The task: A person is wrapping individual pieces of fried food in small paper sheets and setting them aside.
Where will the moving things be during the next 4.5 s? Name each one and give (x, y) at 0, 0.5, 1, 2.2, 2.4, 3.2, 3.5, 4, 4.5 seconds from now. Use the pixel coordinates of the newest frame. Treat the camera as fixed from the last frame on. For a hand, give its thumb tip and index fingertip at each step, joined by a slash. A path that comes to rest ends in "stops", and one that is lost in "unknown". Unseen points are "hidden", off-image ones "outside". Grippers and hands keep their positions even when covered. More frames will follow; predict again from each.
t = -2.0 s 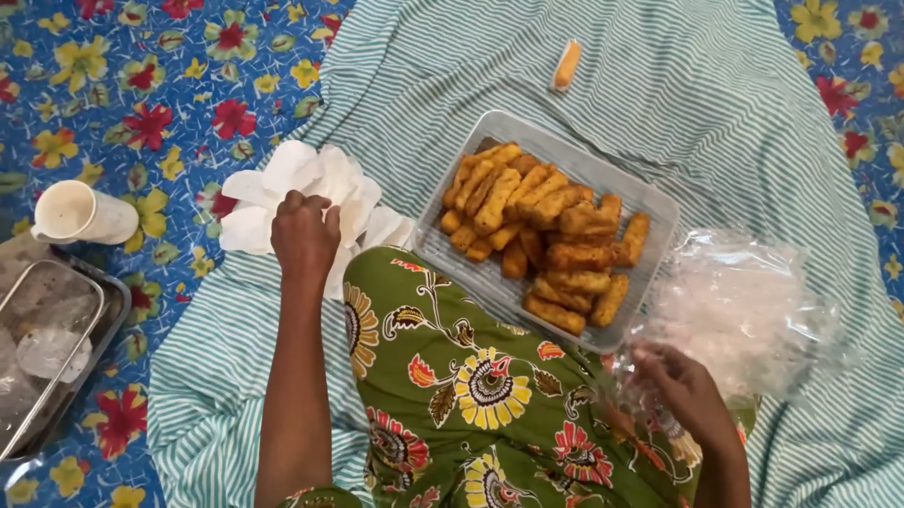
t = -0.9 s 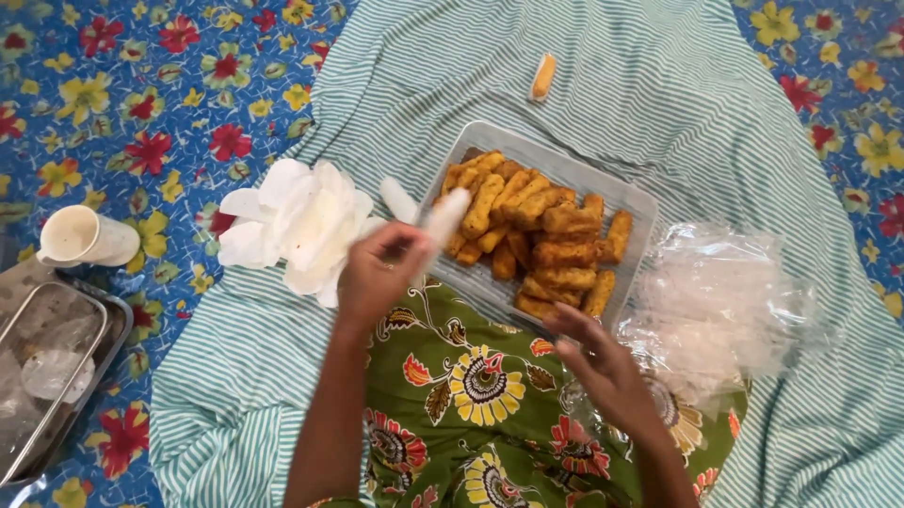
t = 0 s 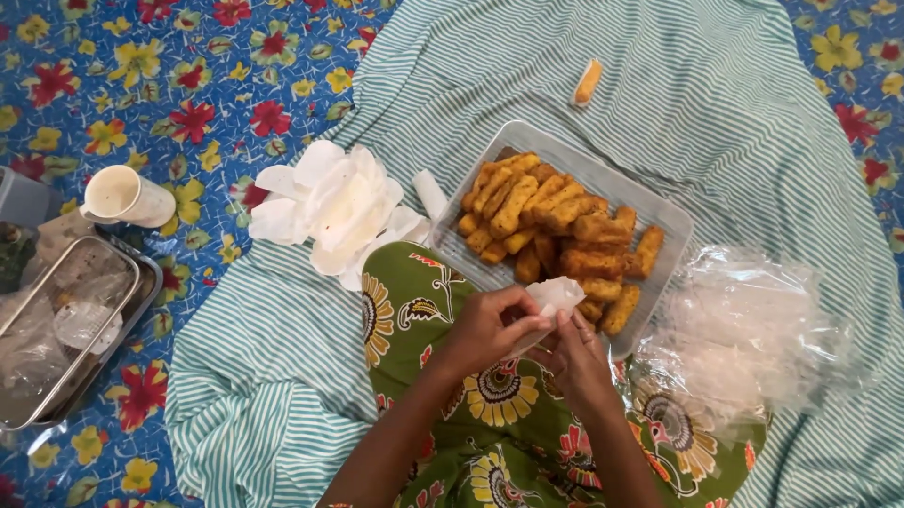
white oval paper liner: (555, 298) (541, 322) (560, 328) (528, 271) (527, 263) (529, 258) stops
white oval paper liner: (545, 308) (443, 253) (359, 199) hidden hidden hidden hidden hidden hidden
left hand: (546, 324)/(537, 321) (437, 247)/(433, 237) (394, 219)/(380, 201) (527, 253)/(519, 249) (513, 243)/(513, 242) (498, 235)/(506, 242) stops
right hand: (556, 314)/(537, 315) (576, 320)/(561, 302) (596, 328)/(577, 314) (620, 264)/(621, 232) (616, 251)/(609, 215) (601, 253)/(600, 221) (606, 255)/(604, 224) (606, 258)/(605, 226) (608, 258)/(615, 227)

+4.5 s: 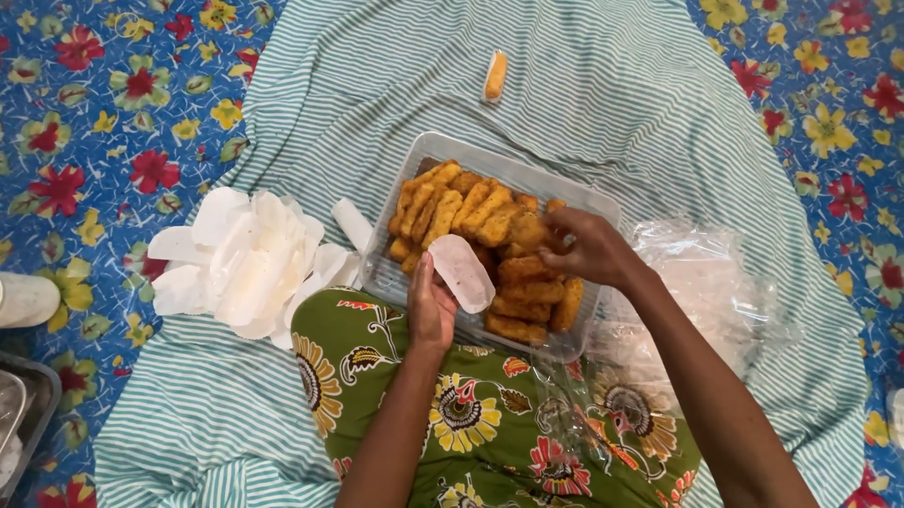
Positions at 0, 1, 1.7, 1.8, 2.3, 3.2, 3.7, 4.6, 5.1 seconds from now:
white oval paper liner: (462, 272) (454, 267) (456, 267) (457, 266) (461, 268) (496, 311) (524, 313) (533, 306) (517, 306)
golden fried food stick: (534, 234) (462, 279) (465, 277) (466, 276) (468, 280) (481, 317) (513, 330) (522, 317) (506, 310)
left hand: (421, 257)/(435, 258) (423, 269)/(445, 256) (430, 263)/(455, 259) (430, 265)/(453, 261) (442, 269)/(453, 265) (470, 280)/(480, 275) (526, 291)/(519, 285) (529, 351)/(507, 304) (504, 330)/(497, 300)
right hand: (539, 262)/(540, 229) (460, 303)/(475, 284) (462, 298)/(478, 274) (461, 298)/(480, 272) (465, 303)/(480, 276) (555, 282)/(518, 281) (562, 293)/(507, 284) (578, 291)/(518, 285) (528, 319)/(517, 287)

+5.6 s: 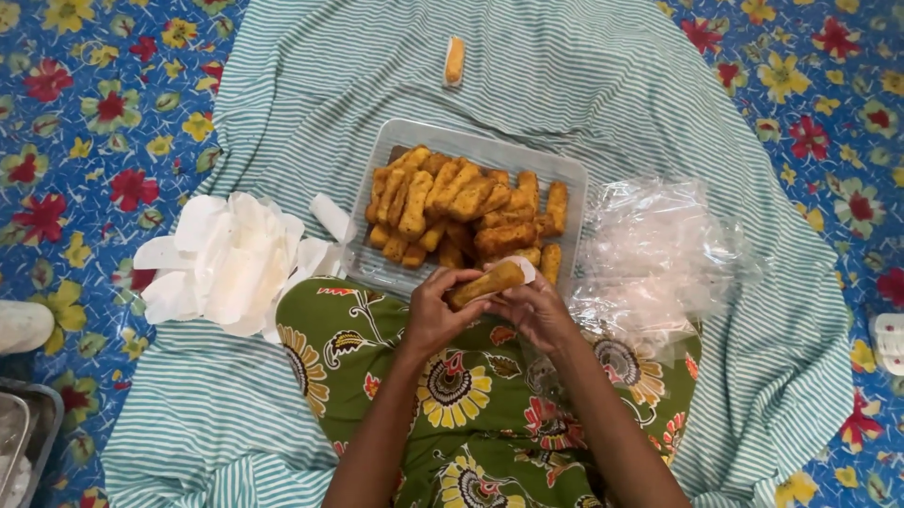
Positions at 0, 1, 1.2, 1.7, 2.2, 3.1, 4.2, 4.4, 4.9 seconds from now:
white oval paper liner: (501, 279) (490, 273) (488, 271) (480, 265) (481, 235) (498, 227) stops
golden fried food stick: (487, 284) (477, 275) (474, 275) (469, 266) (473, 237) (490, 227) stops
small clear plastic bag: (544, 375) (545, 358) (543, 351) (560, 303) (568, 284) (562, 271) (558, 271) (557, 271) (550, 269)
left hand: (486, 306)/(477, 274) (483, 298)/(474, 272) (480, 295)/(471, 269) (474, 284)/(461, 260) (483, 256)/(468, 235) (490, 240)/(472, 222) (480, 237)/(474, 228) (479, 234)/(471, 226) (482, 239)/(464, 218)
right hand: (503, 293)/(504, 264) (499, 349)/(523, 303) (504, 353)/(526, 295) (569, 278)/(570, 260) (612, 250)/(600, 237) (618, 241)/(604, 227) (611, 247)/(599, 235) (608, 248)/(596, 236) (602, 245)/(589, 235)

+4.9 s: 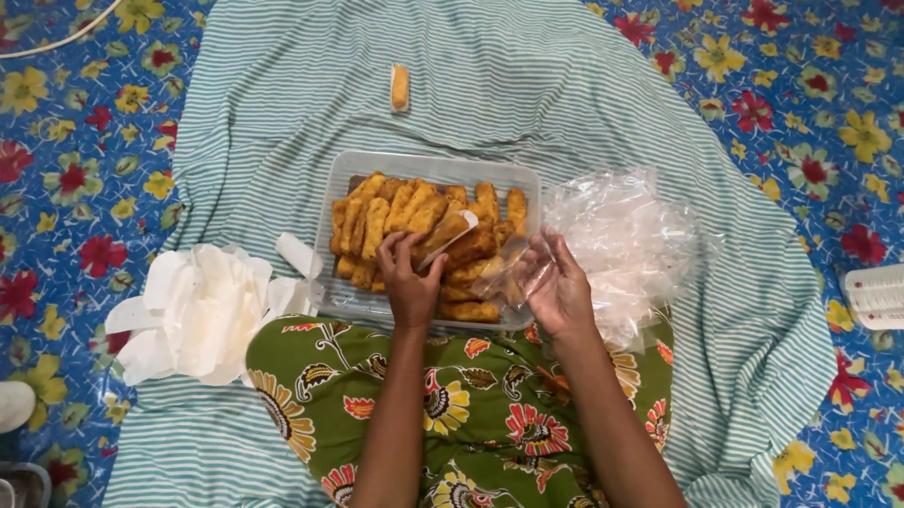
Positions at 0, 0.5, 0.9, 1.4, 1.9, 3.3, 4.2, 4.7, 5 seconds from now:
white oval paper liner: (451, 238) (448, 242) (448, 242) (448, 242) (448, 242) (450, 237) (449, 244) (455, 243) (453, 259)
golden fried food stick: (442, 236) (437, 242) (437, 242) (437, 242) (437, 242) (439, 239) (441, 248) (446, 247) (443, 263)
small clear plastic bag: (514, 272) (497, 272) (494, 280) (501, 274) (501, 291) (523, 274) (521, 271) (523, 270) (529, 264)
left hand: (443, 253)/(421, 235) (477, 303)/(475, 290) (460, 298)/(454, 296) (487, 311)/(493, 303) (513, 332)/(493, 280) (443, 260)/(406, 244) (451, 269)/(425, 251) (453, 265)/(437, 242) (451, 288)/(430, 262)
right hand: (559, 241)/(546, 233) (543, 247)/(532, 238) (545, 255)/(543, 255) (545, 255)/(530, 249) (523, 261)/(518, 250) (540, 257)/(531, 244) (537, 254)/(528, 241) (550, 242)/(537, 236) (558, 234)/(539, 226)

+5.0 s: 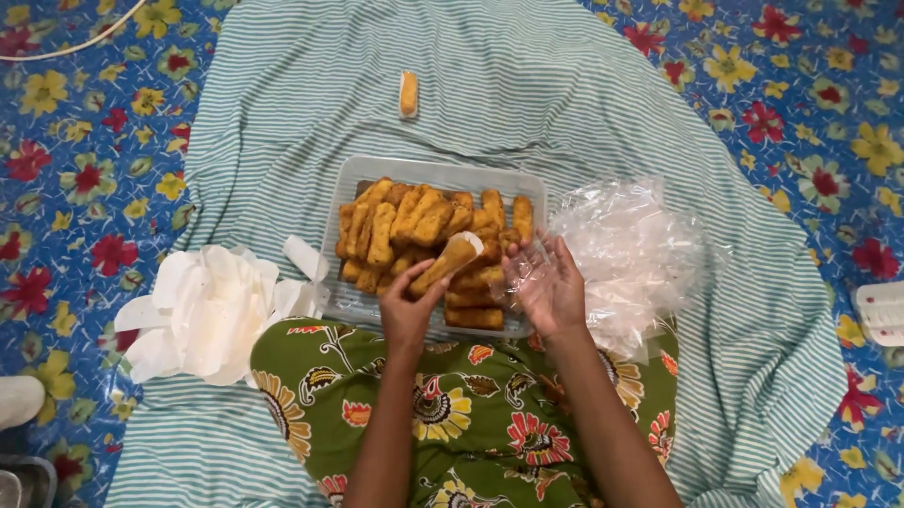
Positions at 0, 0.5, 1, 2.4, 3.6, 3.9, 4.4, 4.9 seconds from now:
white oval paper liner: (453, 261) (460, 323) (474, 317) (480, 301) (492, 284) (502, 278) (495, 279) (492, 274)
golden fried food stick: (444, 265) (449, 330) (463, 324) (473, 309) (490, 294) (502, 288) (497, 290) (494, 282)
small clear plastic bag: (530, 268) (515, 267) (513, 273) (506, 277) (499, 283) (505, 281) (499, 282) (495, 280)
left hand: (451, 290)/(431, 265) (458, 355)/(441, 323) (474, 339)/(454, 312) (482, 327)/(460, 305) (481, 332)/(464, 310) (493, 330)/(473, 306) (478, 334)/(469, 319) (465, 324)/(445, 308)
right hand: (559, 239)/(540, 230) (549, 240)/(526, 228) (544, 248)/(518, 231) (554, 242)/(514, 239) (504, 265)/(499, 248) (506, 265)/(503, 249) (488, 282)/(487, 262) (477, 293)/(474, 269)

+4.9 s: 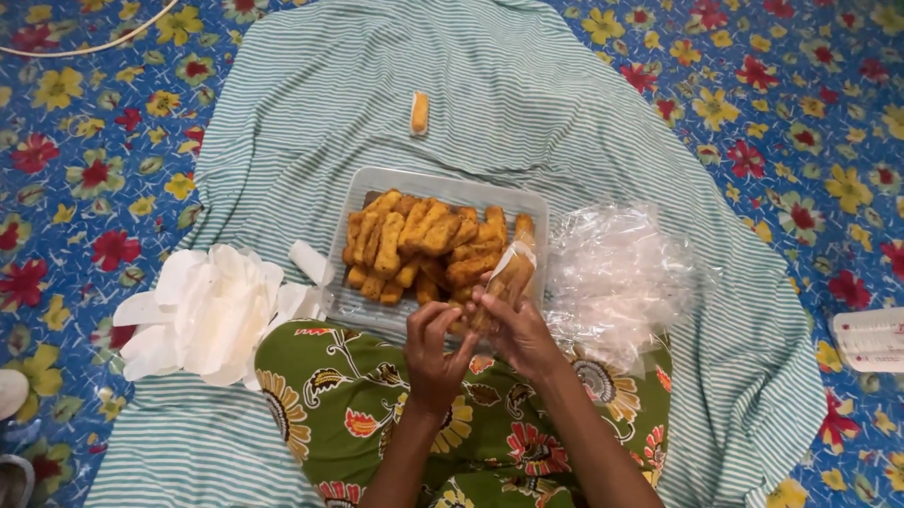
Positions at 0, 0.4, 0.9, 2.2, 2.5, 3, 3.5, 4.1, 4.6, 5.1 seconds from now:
white oval paper liner: (506, 278) (499, 276) (489, 275) (473, 319) (476, 329) (469, 305) (466, 303) (465, 316) (469, 330) (466, 331)
golden fried food stick: (507, 285) (502, 285) (494, 285) (473, 322) (469, 333) (459, 315) (458, 312) (458, 324) (462, 338) (459, 337)
small clear plastic bag: (504, 286) (498, 288) (490, 288) (477, 326) (478, 335) (465, 313) (463, 310) (463, 322) (467, 336) (464, 335)
left hand: (475, 327)/(457, 310) (473, 322)/(459, 309) (465, 315)/(451, 307) (457, 304)/(463, 268) (459, 313)/(468, 297) (448, 286)/(451, 291) (444, 277)/(442, 291) (443, 293)/(423, 309) (443, 312)/(425, 317) (437, 311)/(440, 301)
right hand: (486, 298)/(483, 276) (474, 307)/(469, 291) (463, 314)/(460, 298) (487, 376)/(474, 363) (491, 368)/(480, 360) (479, 330)/(475, 304) (491, 308)/(499, 311) (497, 314)/(508, 328) (505, 333)/(517, 342) (491, 335)/(508, 343)

